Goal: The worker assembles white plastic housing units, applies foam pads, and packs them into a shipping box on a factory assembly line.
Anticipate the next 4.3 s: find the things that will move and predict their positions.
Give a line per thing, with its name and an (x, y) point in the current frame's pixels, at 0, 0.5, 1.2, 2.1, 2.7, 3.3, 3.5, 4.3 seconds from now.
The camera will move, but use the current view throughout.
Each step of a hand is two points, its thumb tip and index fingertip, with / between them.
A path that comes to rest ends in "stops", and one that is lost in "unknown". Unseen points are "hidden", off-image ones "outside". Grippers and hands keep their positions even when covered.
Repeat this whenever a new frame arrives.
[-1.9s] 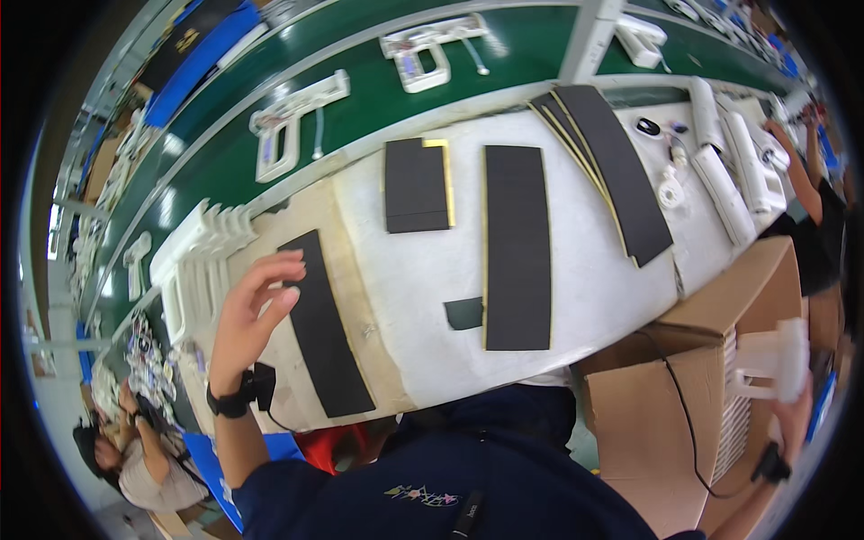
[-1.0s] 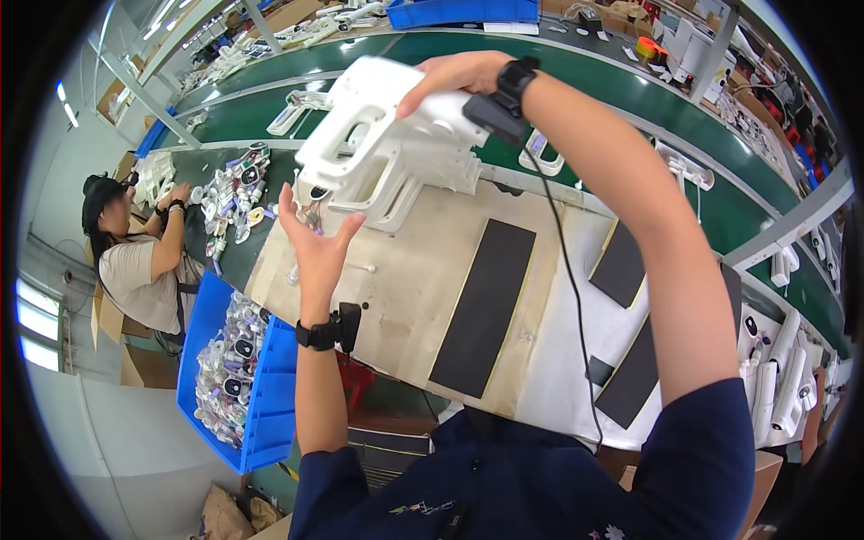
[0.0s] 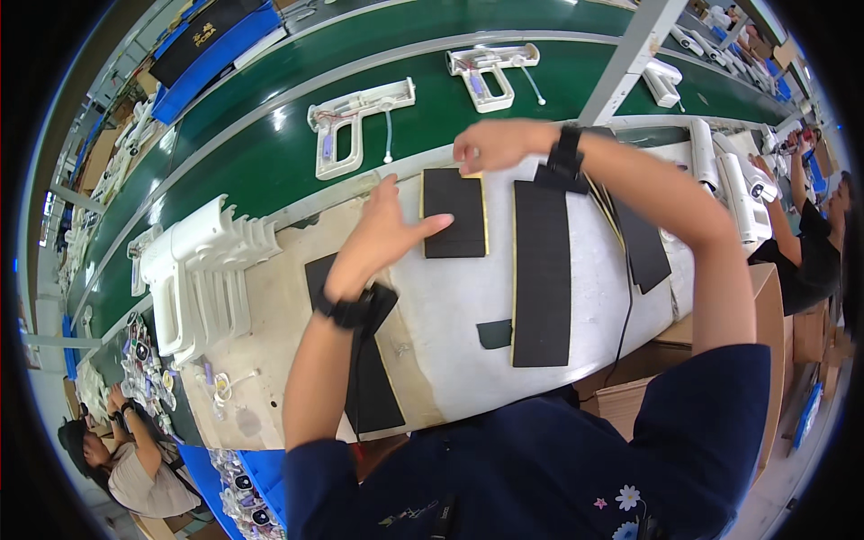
black foam pad sheet with yellow backing: (455, 213) (471, 187) (466, 177) (349, 326) (399, 307) (427, 232) (407, 226) (391, 237)
white housing half with wiring: (489, 69) (489, 69) (489, 69) (438, 154) (430, 253) stops
small black foam pad: hidden hidden (511, 55) (433, 130) (409, 232) stops
left hand: (441, 227)/(387, 178) (482, 190)/(464, 169) (471, 160)/(461, 148) (339, 316)/(329, 288) (399, 300)/(381, 266) (434, 209)/(422, 199) (408, 198)/(400, 186) (385, 205)/(383, 198)
right hand: (462, 169)/(463, 156) (485, 156)/(471, 156) (514, 60)/(510, 44) (463, 217)/(477, 148) (429, 232)/(418, 209) (422, 84)/(415, 79) (419, 86)/(413, 79) (415, 152)/(410, 147)

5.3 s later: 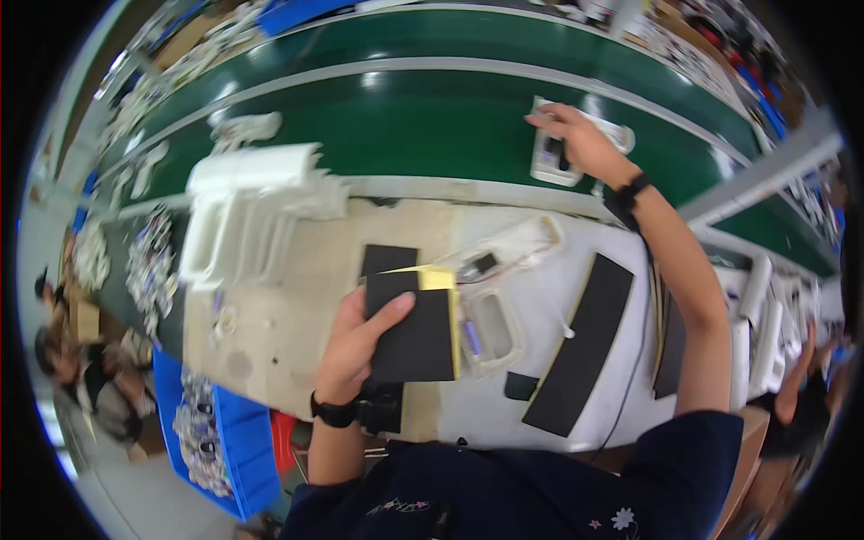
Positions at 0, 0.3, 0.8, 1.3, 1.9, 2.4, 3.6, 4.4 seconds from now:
black foam pad sheet with yellow backing: (412, 324) (392, 355) (356, 349) (389, 327) (392, 333) (415, 334) (408, 318) (368, 381)
white plastic cover shell: hidden (194, 228) (410, 62) (583, 137) (593, 143) (612, 146) (628, 208) (628, 208)
left hand: (402, 298)/(407, 286) (385, 329)/(395, 316) (339, 327)/(347, 318) (377, 301)/(384, 296) (381, 308)/(387, 302) (414, 301)/(418, 294) (403, 286)/(406, 274) (354, 352)/(362, 343)
right hand: (562, 142)/(524, 125) (270, 179)/(262, 150) (457, 48)/outside (609, 136)/(589, 103) (618, 146)/(601, 112) (637, 128)/(630, 114) (424, 284)/(403, 267) (500, 348)/(476, 338)

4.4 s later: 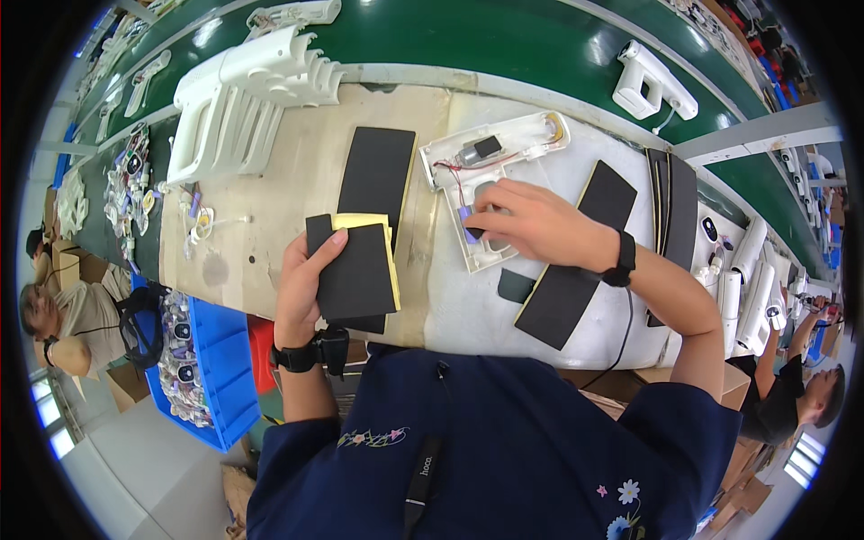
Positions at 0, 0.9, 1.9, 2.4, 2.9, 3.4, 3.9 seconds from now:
black foam pad sheet with yellow backing: (354, 267) (373, 275) (370, 279) (369, 279) (371, 278) (374, 278) (367, 280)
white housing half with wiring: (489, 173) (474, 182) stops
white plastic cover shell: hidden hidden (495, 161) (480, 178) (478, 174) (479, 181) (473, 186)
left hand: (341, 232)/(350, 225) (363, 247)/(369, 240) (358, 254)/(362, 243) (358, 256)/(359, 245) (359, 256)/(361, 246) (363, 255)/(364, 246) (352, 257)/(354, 249)
right hand: (500, 240)/(476, 223) (501, 186)/(438, 187) (549, 129)/(504, 92) (533, 152)/(489, 120) (542, 147)/(497, 110) (535, 163)/(498, 126) (480, 111)/(497, 129)

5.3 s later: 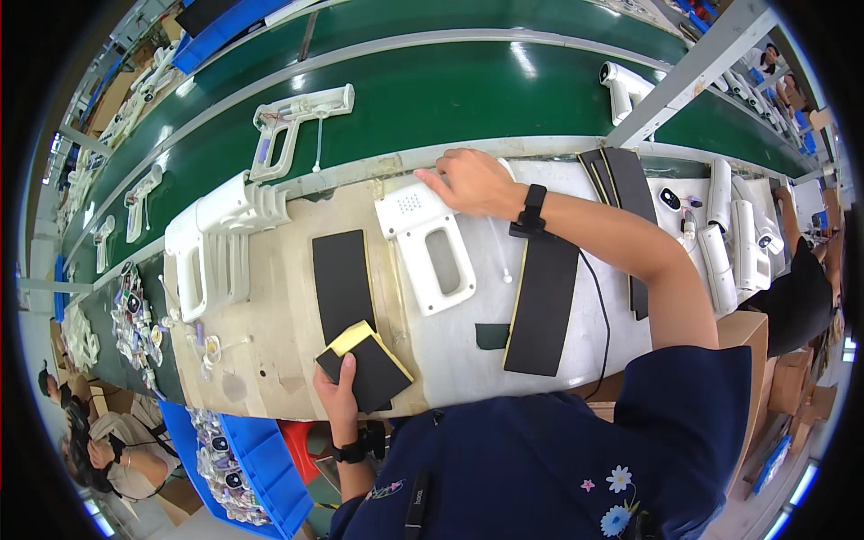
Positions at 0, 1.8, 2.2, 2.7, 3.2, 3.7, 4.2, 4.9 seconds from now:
black foam pad sheet with yellow backing: (366, 367) (359, 310) (341, 329) (339, 311) (358, 296) (364, 312) stops
white plastic cover shell: (429, 232) (505, 72) stops
left hand: (347, 355)/(343, 347) (337, 293)/(351, 282) (309, 313)/(327, 303) (332, 305)/(336, 288) (357, 293)/(341, 273) (356, 309)/(351, 288) (362, 306)/(355, 287) (361, 303)/(357, 280)
right hand: (424, 175)/(451, 182) (327, 119)/(327, 115) (335, 90)/(336, 85) (328, 195)/(324, 193) (367, 270)/(355, 260) (348, 129)/(336, 125) (367, 116)/(339, 119) (221, 216)/(199, 191)

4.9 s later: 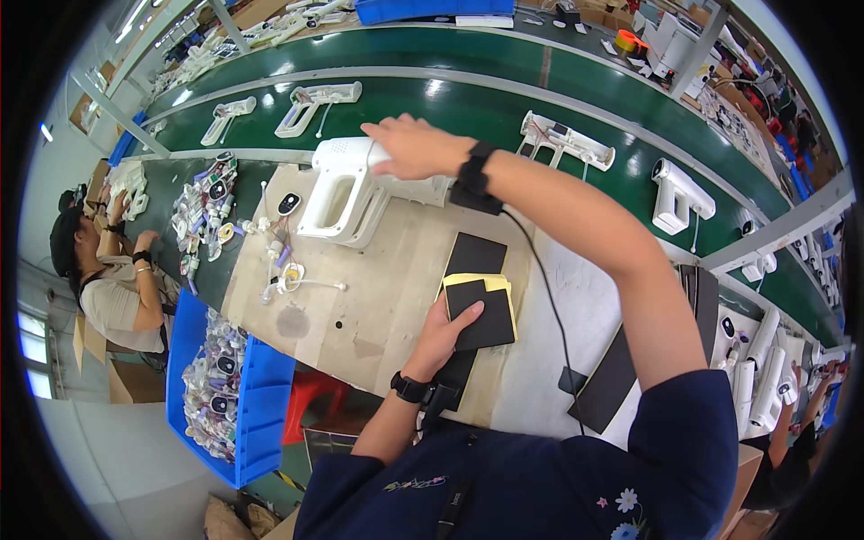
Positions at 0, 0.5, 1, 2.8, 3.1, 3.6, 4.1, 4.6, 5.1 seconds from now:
black foam pad sheet with yellow backing: (479, 312) (478, 314) (477, 315) (471, 317) (470, 316) (461, 316) (459, 313) (481, 309) (573, 311)
white plastic cover shell: (348, 173) (534, 110) (562, 146) (589, 159) (588, 162) (595, 166) (596, 166) (651, 186) (651, 186)
left hand: (480, 306)/(479, 286) (479, 307)/(476, 288) (478, 309)/(475, 289) (471, 309)/(468, 292) (469, 309)/(467, 292) (459, 310)/(456, 290) (457, 306)/(454, 287) (481, 303)/(478, 284) (582, 305)/(585, 286)
right hand: (382, 164)/(370, 131) (561, 116)/(554, 83) (585, 149)/(580, 120) (612, 162)/(607, 133) (612, 172)/(609, 140) (620, 142)/(626, 153) (632, 143)/(634, 156) (622, 182)/(618, 169) unknown

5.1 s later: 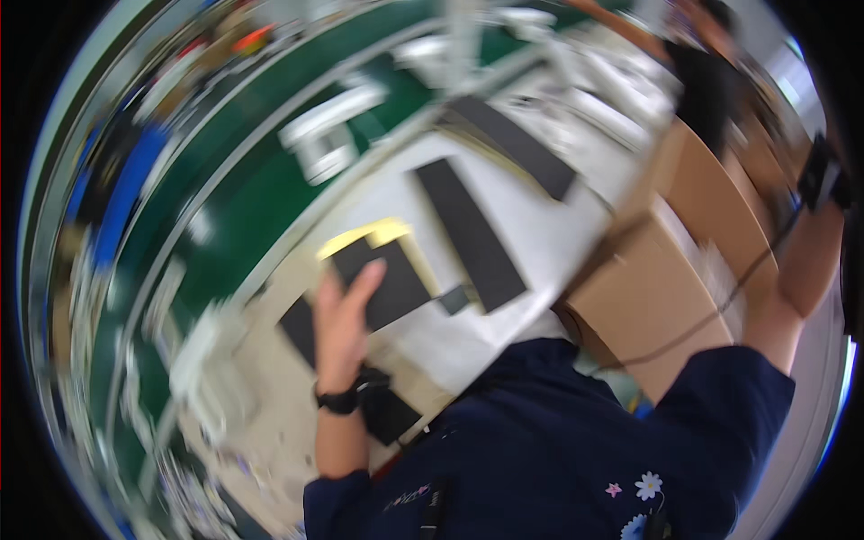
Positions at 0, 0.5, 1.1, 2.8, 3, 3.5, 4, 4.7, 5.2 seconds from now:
black foam pad sheet with yellow backing: (378, 274) (353, 306) (328, 338) (392, 338) stops
stack of white plastic shells: hidden (724, 293) (712, 279) (540, 104) (294, 219) (170, 334) (149, 366) (181, 352) (185, 355)

